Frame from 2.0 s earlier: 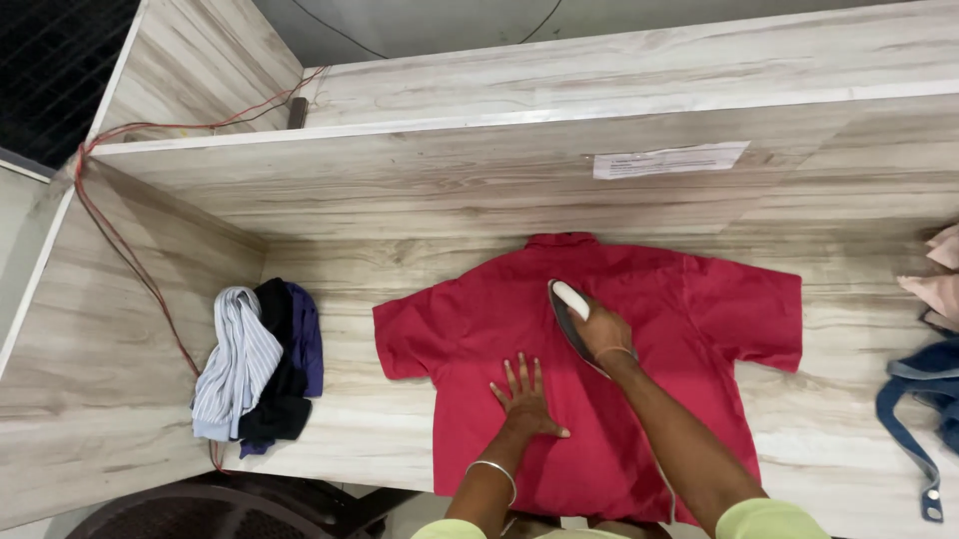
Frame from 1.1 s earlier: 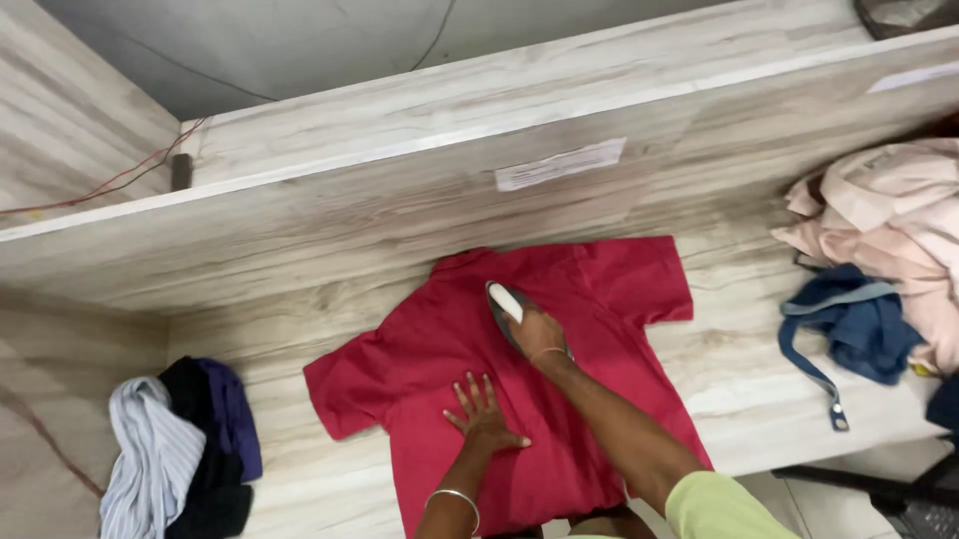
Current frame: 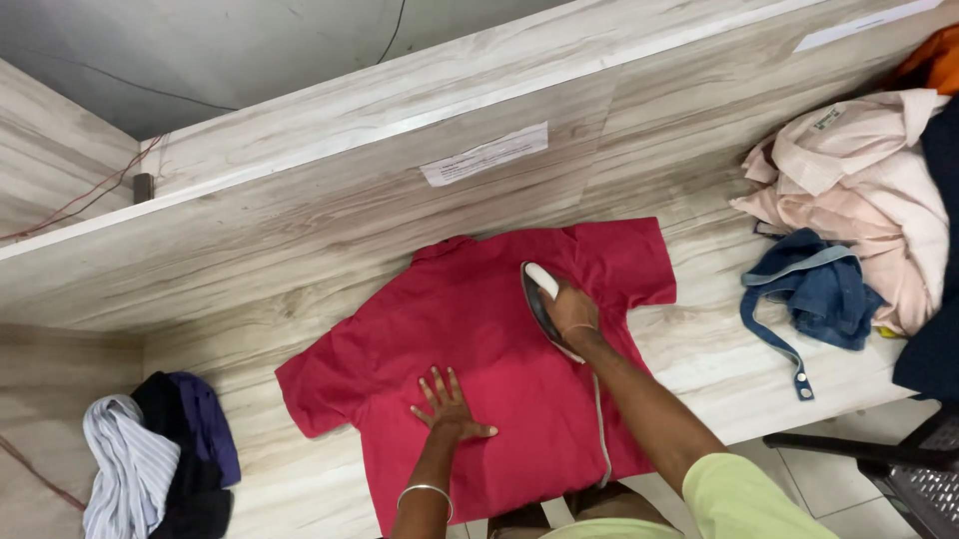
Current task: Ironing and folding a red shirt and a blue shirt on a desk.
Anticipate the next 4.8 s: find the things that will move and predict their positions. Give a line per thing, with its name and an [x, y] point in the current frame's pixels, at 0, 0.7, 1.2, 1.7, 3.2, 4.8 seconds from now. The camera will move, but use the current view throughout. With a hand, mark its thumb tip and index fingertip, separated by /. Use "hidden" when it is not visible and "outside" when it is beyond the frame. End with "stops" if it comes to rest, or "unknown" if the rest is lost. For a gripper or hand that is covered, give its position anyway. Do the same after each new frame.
red short-sleeved shirt: [487, 367] [487, 367] [487, 367] [487, 367] [487, 367] [478, 420]
black and white clothes iron: [548, 308] [612, 277] [589, 287] [729, 305] [810, 368] [780, 390]
left hand: [499, 433]/[447, 369] [503, 439]/[453, 372] [505, 436]/[454, 371] [501, 432]/[449, 368] [721, 488]/[716, 458] [482, 456]/[486, 434]
right hand: [540, 291]/[557, 288] [610, 257]/[632, 261] [585, 266]/[604, 267] [726, 304]/[728, 308] [763, 394]/[786, 383] [531, 365]/[537, 330]

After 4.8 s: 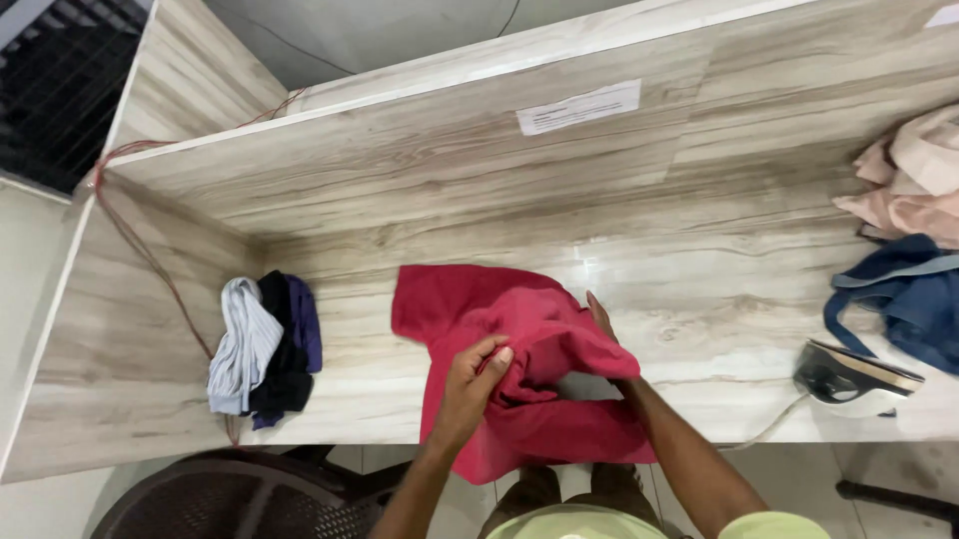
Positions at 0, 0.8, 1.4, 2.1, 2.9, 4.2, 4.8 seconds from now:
red short-sleeved shirt: [517, 367] [472, 402] [545, 350] [532, 350] [562, 335] [574, 339] [568, 349]
left hand: [506, 353]/[515, 343] [155, 365]/[176, 359] [423, 288]/[414, 283] [462, 308]/[456, 303] [522, 291]/[520, 277] [463, 420]/[447, 415] [424, 451]/[411, 436]
right hand: [577, 326]/[590, 296] [655, 255]/[670, 249] [543, 233]/[555, 215] [670, 311]/[688, 305] [606, 272]/[618, 254] [706, 452]/[734, 448] [676, 456]/[693, 459]

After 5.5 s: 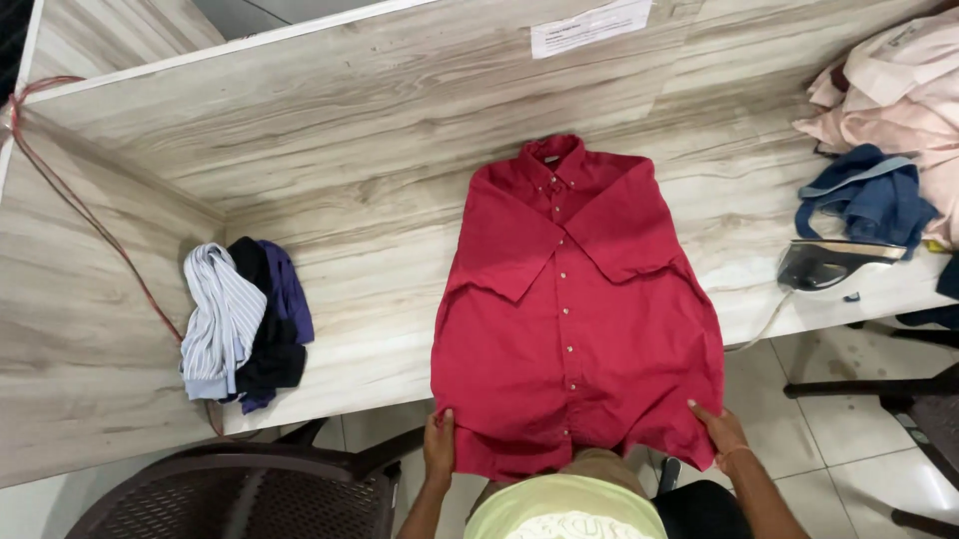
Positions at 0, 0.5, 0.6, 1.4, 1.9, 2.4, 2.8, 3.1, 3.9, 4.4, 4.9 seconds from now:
red short-sleeved shirt: [572, 307] [578, 308] [577, 307] [566, 279] [569, 277] [577, 301] [560, 255] [551, 225] [567, 224] [595, 203] [553, 231]
left hand: [451, 411]/[449, 410] [480, 426]/[461, 408] [482, 423]/[462, 403] [566, 421]/[554, 375] [559, 425]/[568, 376] [460, 357]/[448, 336] [401, 232]/[400, 231] [402, 195]/[402, 202] [481, 248]/[478, 250] [426, 205]/[426, 207] [427, 196]/[435, 199]
right hand: [699, 397]/[699, 399] [697, 396]/[704, 389] [696, 394]/[704, 387] [601, 404]/[598, 363] [614, 407]/[607, 377] [710, 352]/[697, 343] [712, 210]/[707, 211] [692, 166]/[674, 179] [665, 243]/[662, 247] [762, 185]/[751, 185] [701, 163]/[699, 166]

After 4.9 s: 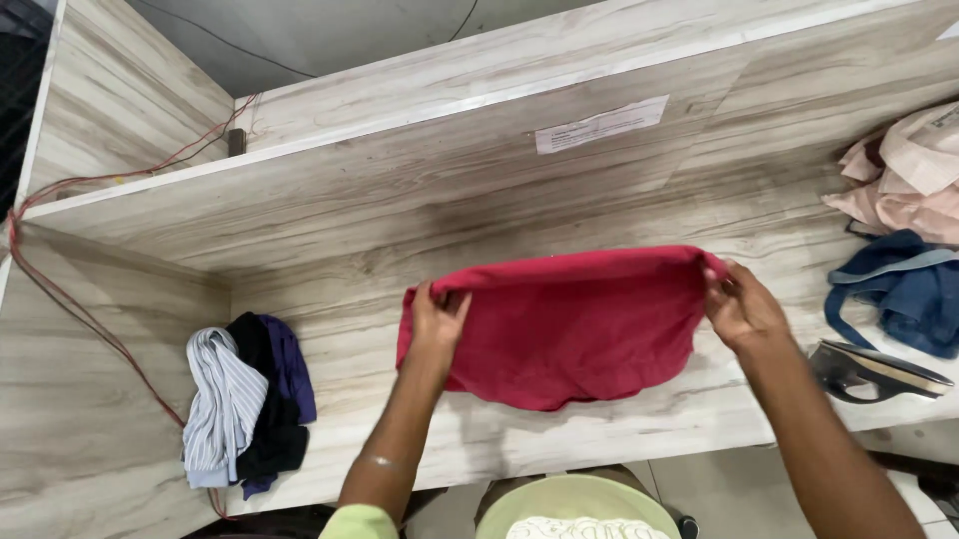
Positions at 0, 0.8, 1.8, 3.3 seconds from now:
red short-sleeved shirt: [562, 326] [544, 306] [503, 333] [494, 351]
left hand: [429, 280]/[438, 281] [566, 330]/[546, 301] [539, 432]/[539, 397] [445, 398]/[434, 385]
right hand: [728, 264]/[725, 266] [617, 296]/[629, 276] [541, 275]/[582, 258] [549, 378]/[543, 353]

